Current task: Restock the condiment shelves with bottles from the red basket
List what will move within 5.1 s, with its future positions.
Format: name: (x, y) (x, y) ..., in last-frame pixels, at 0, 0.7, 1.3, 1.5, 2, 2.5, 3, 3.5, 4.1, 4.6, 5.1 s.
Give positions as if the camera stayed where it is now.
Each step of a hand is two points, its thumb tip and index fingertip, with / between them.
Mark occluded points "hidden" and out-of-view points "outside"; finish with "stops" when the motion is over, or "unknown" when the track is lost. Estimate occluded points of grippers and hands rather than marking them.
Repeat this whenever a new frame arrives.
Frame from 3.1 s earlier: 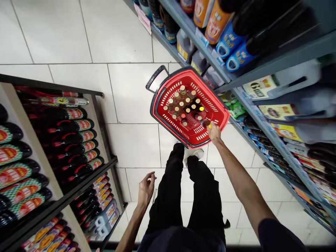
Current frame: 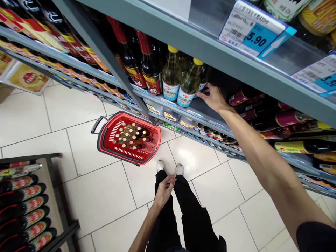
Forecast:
dark vinegar bottle with magenta label: hidden hidden hidden hidden hidden (130, 146) (110, 154) hidden hidden hidden outside
left hand: (175, 179)/(176, 177) (176, 165)/(178, 163) (166, 101)/(168, 100) (165, 101)/(167, 101) (147, 141)/(151, 142) (129, 196)/(133, 197) (111, 176)/(116, 170) unknown
right hand: (194, 94)/(198, 87) (190, 89)/(193, 83) (175, 109)/(176, 105) (173, 105)/(174, 104) unknown

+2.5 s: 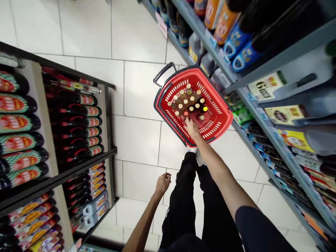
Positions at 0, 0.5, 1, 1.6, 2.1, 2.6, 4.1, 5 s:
dark vinegar bottle with magenta label: (188, 122) (201, 150) hidden hidden hidden hidden hidden hidden
left hand: (170, 175)/(171, 177) (181, 171)/(181, 160) unknown
right hand: (184, 127)/(185, 120) (217, 164)/(215, 158) unknown

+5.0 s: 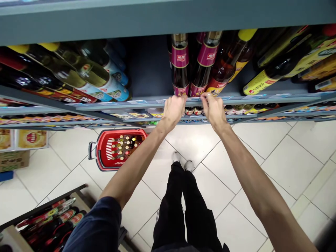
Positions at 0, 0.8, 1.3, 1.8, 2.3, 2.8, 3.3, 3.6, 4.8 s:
dark vinegar bottle with magenta label: hidden hidden hidden (128, 147) (123, 150) hidden hidden hidden (115, 113)
left hand: (185, 100)/(185, 99) (185, 101)/(186, 97) (144, 181)/(148, 189) (135, 195)/(138, 190) (122, 196)/(125, 191) outside unknown
right hand: (200, 97)/(199, 98) (199, 100)/(199, 97) (184, 182)/(183, 180) (131, 153)/(135, 146) (126, 152)/(129, 149) unknown

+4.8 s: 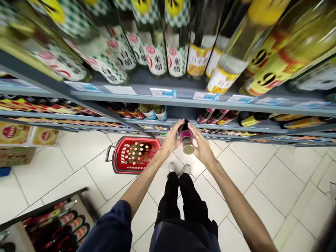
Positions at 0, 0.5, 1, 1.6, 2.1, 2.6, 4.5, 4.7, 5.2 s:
dark vinegar bottle with magenta label: (185, 136) (185, 111) (194, 105) (197, 106) hidden hidden hidden hidden hidden
vinegar bottle with red cap and yellow label: hidden hidden hidden hidden hidden hidden hidden (131, 190) outside
left hand: (186, 137)/(185, 123) (188, 119)/(184, 111) (196, 109)/(192, 100) (201, 108)/(200, 103) unknown
right hand: (189, 142)/(188, 126) (184, 117)/(186, 106) (195, 141)/(196, 132) (206, 138)/(207, 132) (209, 139)/(210, 133) (211, 138)/(211, 132) (170, 194)/(176, 187) (142, 212)/(148, 191) unknown

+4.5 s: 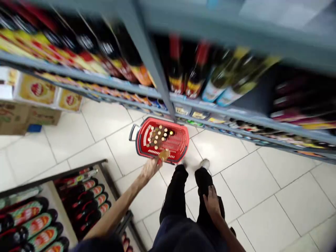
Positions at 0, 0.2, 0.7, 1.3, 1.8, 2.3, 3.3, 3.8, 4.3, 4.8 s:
right hand: (203, 195)/(208, 187) (189, 222)/(199, 198) unknown

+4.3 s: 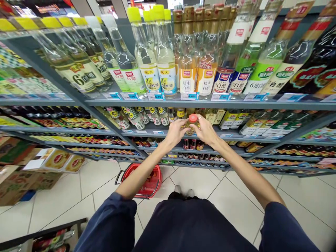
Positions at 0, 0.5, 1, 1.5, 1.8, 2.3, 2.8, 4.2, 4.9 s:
left hand: (190, 128)/(191, 120) (189, 125)/(190, 117) (188, 121)/(188, 117) (192, 118)/(190, 117) (192, 119)/(190, 117) (187, 133)/(187, 132) (185, 131)/(184, 130) (138, 181)/(136, 180) unknown
right hand: (190, 125)/(190, 118) (189, 121)/(189, 115) (188, 115)/(190, 110) (201, 108)/(205, 112) (200, 108)/(202, 111) (198, 134)/(196, 132) (200, 129)/(202, 126) (184, 203)/(188, 210) unknown

